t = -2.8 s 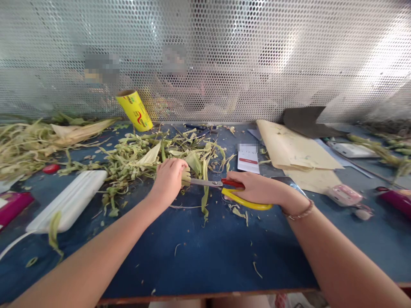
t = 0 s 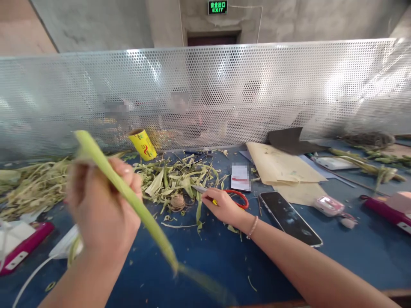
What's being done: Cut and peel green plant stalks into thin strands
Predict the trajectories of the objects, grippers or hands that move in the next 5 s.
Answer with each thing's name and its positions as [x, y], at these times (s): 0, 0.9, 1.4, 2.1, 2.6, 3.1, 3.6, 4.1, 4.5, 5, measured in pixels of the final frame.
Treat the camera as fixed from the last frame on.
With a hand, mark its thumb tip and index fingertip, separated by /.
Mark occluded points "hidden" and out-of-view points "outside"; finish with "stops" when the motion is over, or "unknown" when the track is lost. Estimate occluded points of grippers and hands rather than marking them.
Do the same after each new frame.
long green corn husk: [132, 198] [206, 218] [204, 219] [203, 219] [203, 220] [205, 219] [207, 219] [207, 218] [206, 214] [212, 224]
left hand: [131, 160]/[123, 171] [204, 198]/[203, 202] [204, 198]/[203, 205] [201, 196]/[198, 204] [201, 196]/[197, 204] [202, 198]/[201, 202] [204, 199]/[206, 198] [203, 196]/[204, 196] [199, 195]/[199, 196] [207, 208]/[205, 208]

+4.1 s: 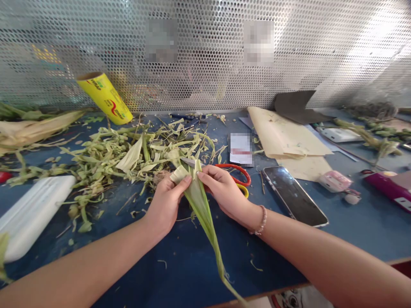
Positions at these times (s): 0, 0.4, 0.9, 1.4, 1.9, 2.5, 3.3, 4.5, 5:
long green corn husk: [200, 204] [199, 197] [206, 209] [205, 210] [202, 207] [200, 203] [196, 201] [204, 206] [205, 207]
left hand: [196, 176]/[196, 175] [190, 174]/[189, 174] [200, 189]/[197, 188] [198, 183]/[198, 194] [197, 178]/[198, 183] [192, 177]/[197, 182] [195, 177]/[199, 178] [194, 180]/[195, 191] [197, 183]/[196, 198]
right hand: [195, 173]/[204, 184] [197, 169]/[203, 179] [189, 186]/[202, 186] [194, 183]/[200, 191] [194, 175]/[200, 186] [193, 182]/[197, 190] [190, 181]/[192, 184] [195, 177]/[199, 188] [196, 179]/[201, 189]

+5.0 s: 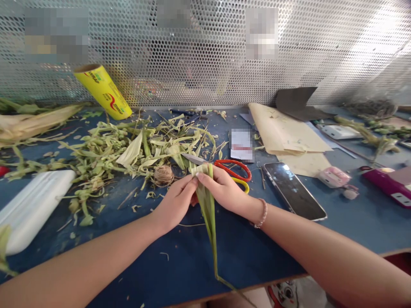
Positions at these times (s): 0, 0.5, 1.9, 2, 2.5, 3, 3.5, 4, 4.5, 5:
long green corn husk: [206, 201] [204, 203] [199, 195] [198, 195] [195, 189] [200, 187] [197, 190] [196, 188] [195, 177] [193, 175]
left hand: [198, 177]/[197, 192] [197, 171]/[197, 182] [195, 174]/[200, 180] [195, 173]/[201, 178] [190, 171]/[192, 177] [202, 181]/[198, 188] [197, 176]/[195, 178] [194, 173]/[194, 178] [199, 176]/[195, 174] [196, 170]/[192, 170]
right hand: [197, 174]/[203, 184] [197, 173]/[205, 183] [196, 176]/[199, 184] [196, 176]/[200, 185] [194, 179]/[200, 185] [201, 180]/[205, 187] [196, 178]/[197, 186] [195, 182]/[200, 185] [200, 175]/[207, 183] [197, 165]/[204, 174]

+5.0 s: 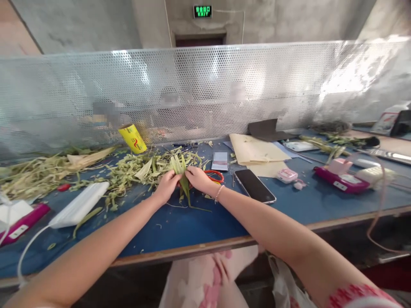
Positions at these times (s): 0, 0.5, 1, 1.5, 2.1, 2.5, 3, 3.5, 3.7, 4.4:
left hand: [184, 174]/[182, 175] [183, 176]/[180, 177] [183, 175]/[180, 176] [181, 176]/[180, 176] [187, 176]/[188, 178] [186, 175]/[183, 178] [186, 175]/[183, 180] [182, 173]/[182, 183] [181, 173]/[181, 181] [177, 170]/[177, 178]

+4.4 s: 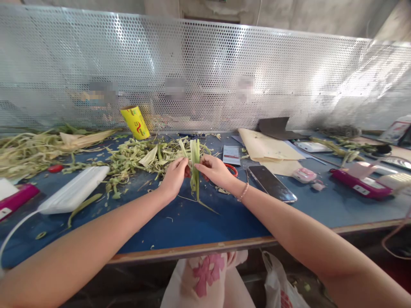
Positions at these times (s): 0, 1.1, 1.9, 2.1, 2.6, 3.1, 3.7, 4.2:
left hand: [188, 159]/[188, 167] [194, 164]/[192, 170] [194, 166]/[191, 170] [190, 162]/[188, 168] [198, 165]/[195, 164] [197, 163]/[195, 161] [199, 164]/[197, 165] [195, 163]/[193, 163]

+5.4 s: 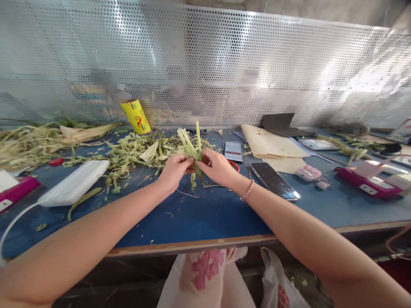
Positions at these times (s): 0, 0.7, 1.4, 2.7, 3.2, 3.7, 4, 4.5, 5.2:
long green corn husk: [195, 157] [202, 155] [201, 156] [199, 156] [200, 155] [207, 151] [208, 151] [207, 149] [184, 138]
left hand: [200, 159]/[197, 164] [202, 161]/[200, 166] [199, 157]/[198, 161] [198, 162]/[201, 160] [199, 159]/[200, 158] [203, 165]/[198, 162] [205, 166]/[200, 165] [205, 164]/[202, 168] [181, 149]/[182, 151]
right hand: [198, 163]/[205, 165] [198, 158]/[200, 160] [197, 157]/[198, 157] [199, 162]/[202, 153] [201, 161]/[203, 152] [197, 162]/[201, 157] [197, 161]/[200, 158] [197, 160]/[203, 158] [218, 150]/[216, 151]

